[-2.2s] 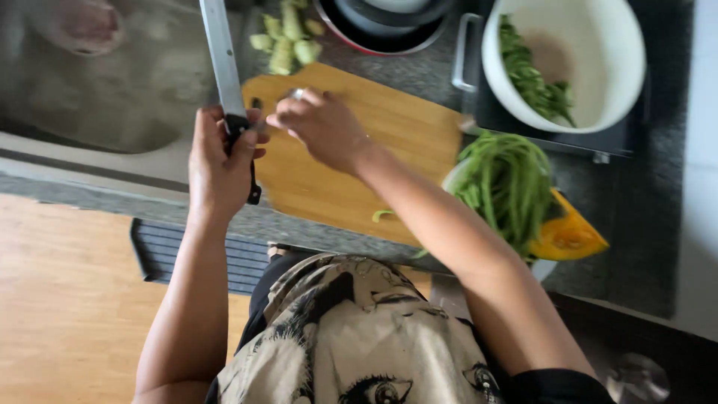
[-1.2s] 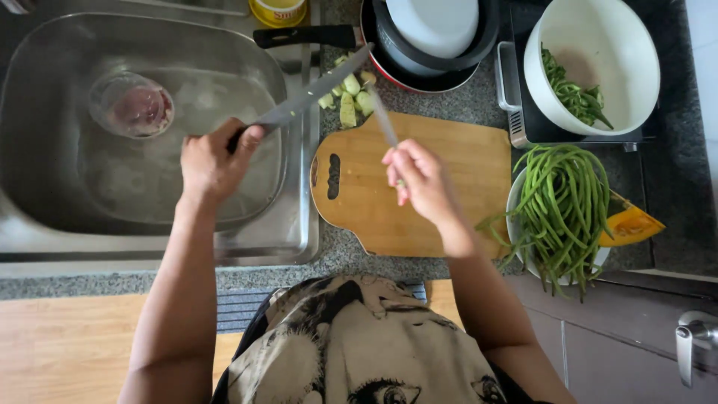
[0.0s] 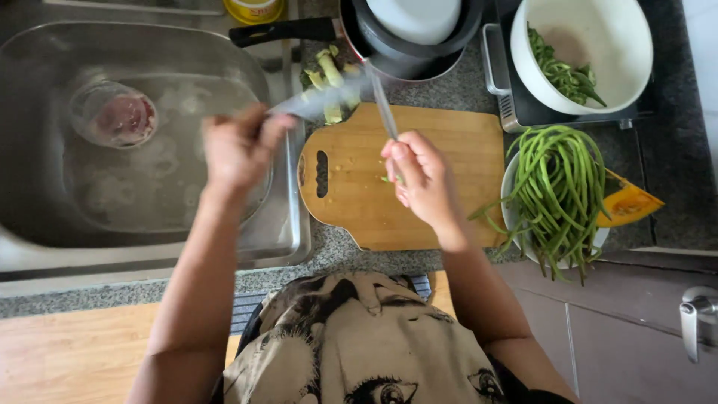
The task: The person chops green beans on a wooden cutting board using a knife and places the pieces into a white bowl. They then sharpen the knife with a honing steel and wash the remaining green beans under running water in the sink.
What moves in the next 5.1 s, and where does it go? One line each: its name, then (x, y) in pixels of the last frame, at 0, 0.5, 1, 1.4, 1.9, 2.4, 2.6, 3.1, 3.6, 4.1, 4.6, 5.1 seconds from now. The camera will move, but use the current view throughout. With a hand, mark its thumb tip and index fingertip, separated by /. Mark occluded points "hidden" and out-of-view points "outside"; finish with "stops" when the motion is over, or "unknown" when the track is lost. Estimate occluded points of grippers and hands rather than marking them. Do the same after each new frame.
black-handled kitchen knife: (309, 103) (292, 64) (300, 82) (303, 89) (304, 96) (289, 80) (369, 108) (355, 126) (388, 138) (386, 153) (388, 148) (357, 118)
metal spoon: (392, 129) (372, 135) (391, 136) (402, 131) (409, 136) (437, 125) (386, 142) (381, 145) (369, 154) (361, 136) (376, 133) (367, 155)
left hand: (301, 119)/(274, 132) (280, 100)/(264, 118) (284, 116)/(265, 127) (278, 120)/(255, 132) (278, 117)/(256, 128) (283, 116)/(259, 109) (327, 132)/(329, 111) (295, 137)/(303, 126) (319, 144)/(330, 127) (321, 145)/(332, 137) (323, 142)/(334, 132) (304, 133)/(308, 126)
right hand: (397, 145)/(385, 154) (379, 149)/(371, 158) (400, 153)/(388, 162) (412, 149)/(400, 160) (418, 154)/(404, 163) (442, 142)/(424, 150) (390, 148)/(375, 157) (386, 153)/(373, 165) (371, 160)/(361, 172) (371, 165)/(361, 178) (381, 162)/(370, 172) (373, 173)/(360, 185)

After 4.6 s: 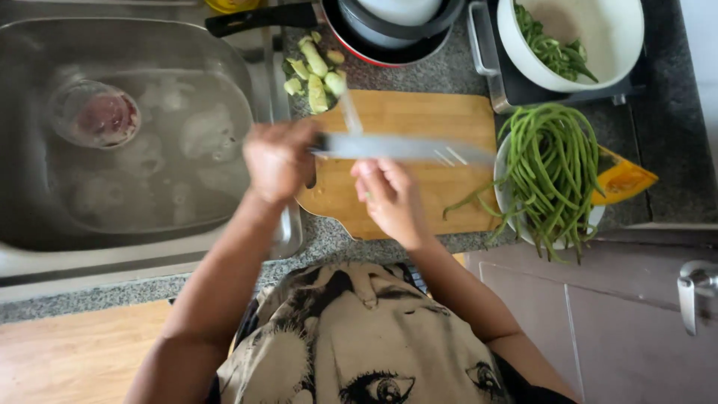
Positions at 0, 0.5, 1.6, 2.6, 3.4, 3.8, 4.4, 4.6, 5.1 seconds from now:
black-handled kitchen knife: (370, 146) (337, 118) (283, 118) (278, 111) (267, 121) (312, 126) (235, 116) (360, 138) (370, 155)
metal spoon: (356, 132) (351, 155) (438, 127) (386, 138) (389, 134) (370, 141) (448, 128) (354, 161) (347, 171)
left hand: (305, 145)/(315, 134) (285, 138)/(288, 131) (245, 158)/(242, 137) (226, 133)/(231, 122) (219, 140)/(226, 136) (250, 137)/(259, 130) (200, 148)/(201, 133) (311, 170)/(318, 128) (306, 173)/(308, 155)
right hand: (363, 161)/(353, 172) (354, 173)/(343, 186) (430, 147)/(414, 152) (384, 146)/(372, 159) (391, 148)/(377, 160) (370, 152)/(359, 163) (448, 145)/(434, 154) (357, 174)/(353, 182) (352, 187)/(352, 199)

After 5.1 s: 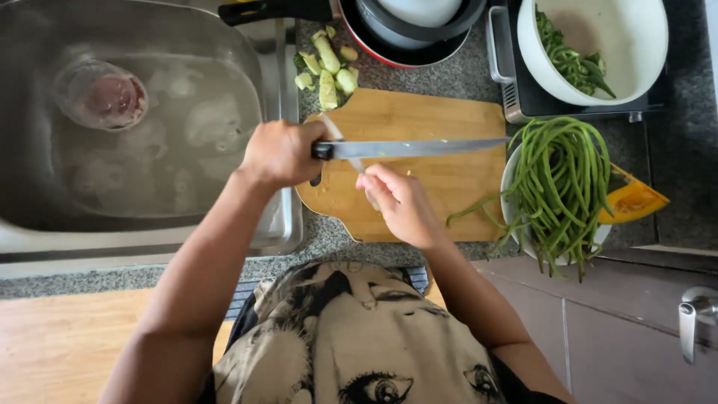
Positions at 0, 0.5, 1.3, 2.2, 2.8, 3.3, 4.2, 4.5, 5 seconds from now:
black-handled kitchen knife: (381, 148) (379, 149) (230, 111) (255, 102) (434, 127) (488, 160) (419, 168) (414, 172) (450, 193)
metal spoon: (356, 163) (357, 146) (414, 134) (338, 140) (448, 119) stops
single green okra pod: hidden hidden hidden hidden hidden hidden (481, 145) (463, 164) (463, 164)
left hand: (315, 162)/(319, 143) (322, 144)/(333, 131) (197, 139)/(200, 132) (243, 153)/(247, 147) (403, 169)/(410, 142) (463, 192)/(459, 182) (414, 201)/(404, 192) (411, 214)/(401, 202) (436, 246)/(438, 198)
right hand: (363, 179)/(362, 191) (368, 166)/(357, 179) (420, 150)/(412, 155) (339, 114)/(326, 104) (474, 152)/(473, 132) (567, 167)/(569, 162) (475, 154)/(481, 146) (456, 169)/(457, 160) (452, 168)/(454, 165)

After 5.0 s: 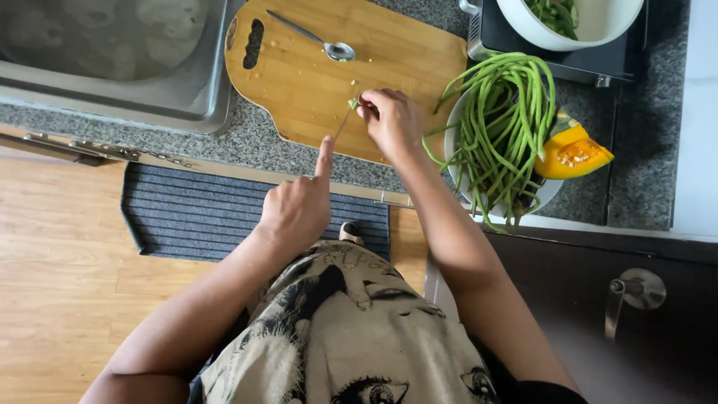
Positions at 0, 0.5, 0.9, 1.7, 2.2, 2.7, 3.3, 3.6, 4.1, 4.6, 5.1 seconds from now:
black-handled kitchen knife: (337, 135) (333, 134) (338, 125) (334, 125) (265, 49) (271, 127) (322, 139) (318, 132) (337, 118) (325, 119) (351, 118)
single green okra pod: (368, 105) (368, 103) (369, 103) (381, 102) (399, 111) (399, 111) (373, 114) (369, 108) (367, 105) (381, 106) (388, 102)
left hand: (313, 191)/(324, 139) (307, 190)/(324, 137) (313, 177)/(331, 125) (317, 146)/(336, 115) (256, 102)/(258, 55) (275, 139)/(280, 90) (304, 163)/(283, 162) (293, 156)/(268, 157) (318, 140)/(301, 136) (307, 145)/(285, 148) (333, 144)/(310, 144)
right hand: (361, 110)/(362, 105) (360, 109)/(359, 102) (357, 109)/(357, 100) (380, 99)/(375, 80) (340, 8)/outside (390, 63)/(386, 44) (374, 113)/(375, 113) (373, 107)/(373, 107) (370, 104)/(368, 106) (389, 103)/(386, 99) (392, 101)/(387, 97)

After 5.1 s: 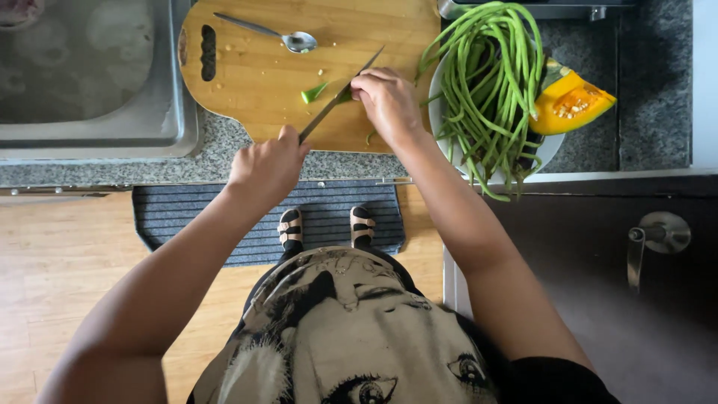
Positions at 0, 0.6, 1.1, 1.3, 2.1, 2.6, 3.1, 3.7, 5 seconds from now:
black-handled kitchen knife: (320, 117) (301, 119) (328, 114) (329, 113) (298, 110) (331, 82) outside (448, 20) (401, 91)
single green okra pod: (349, 94) (356, 94) (350, 93) (348, 94) (324, 97) (353, 100) outside hidden hidden
orange squash wedge: (572, 102) (572, 102) (572, 102) (572, 102) (572, 102) (572, 102) (572, 102) (572, 102) (673, 104)
bundle of long green beans: (489, 88) (489, 88) (489, 88) (489, 88) (489, 88) (489, 88) (489, 88) (489, 88) (587, 97)
left hand: (305, 148)/(282, 152) (287, 152)/(264, 159) (319, 143)/(296, 146) (320, 143)/(297, 147) (283, 156)/(261, 164) (310, 123)/(285, 133) (428, 53)/(400, 63) (460, 70)/(434, 80) (567, 81)/(552, 88)
right hand: (360, 91)/(353, 87) (364, 88)/(360, 86) (356, 88)/(352, 87) (358, 87)/(353, 87) (343, 101)/(326, 101) (359, 107)/(346, 102) outside outside (653, 86)/(654, 75)

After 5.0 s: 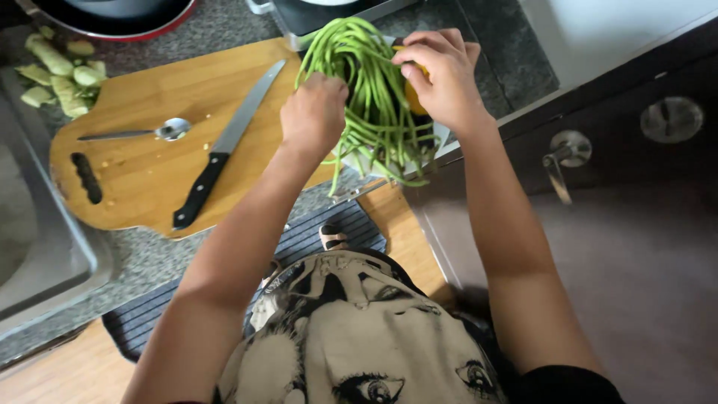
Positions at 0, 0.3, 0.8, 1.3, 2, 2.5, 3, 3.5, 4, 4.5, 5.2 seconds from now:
orange squash wedge: (416, 85) (437, 75) (451, 66) (457, 57) (434, 82) stops
bundle of long green beans: (365, 99) (367, 102) (369, 101) (364, 100) (349, 106) (344, 105) (340, 113) (326, 130) stops
bunch of green okra pods: hidden hidden hidden hidden hidden hidden (288, 69) (241, 80) (162, 156) outside outside
left hand: (342, 91)/(339, 100) (363, 99)/(355, 98) (363, 91)/(359, 94) (356, 108)/(348, 80) (325, 76)/(312, 75) (326, 90)/(318, 94) (302, 75)/(286, 59) (265, 69)/(209, 31) (159, 148)/(160, 111) outside outside
right hand: (406, 70)/(396, 63) (443, 50)/(436, 37) (407, 106)/(406, 73) (426, 96)/(406, 66) (395, 87)/(394, 91) (372, 76)/(371, 55) (362, 103)/(355, 66) (362, 43)/(363, 39) (166, 133)/(116, 102) outside outside

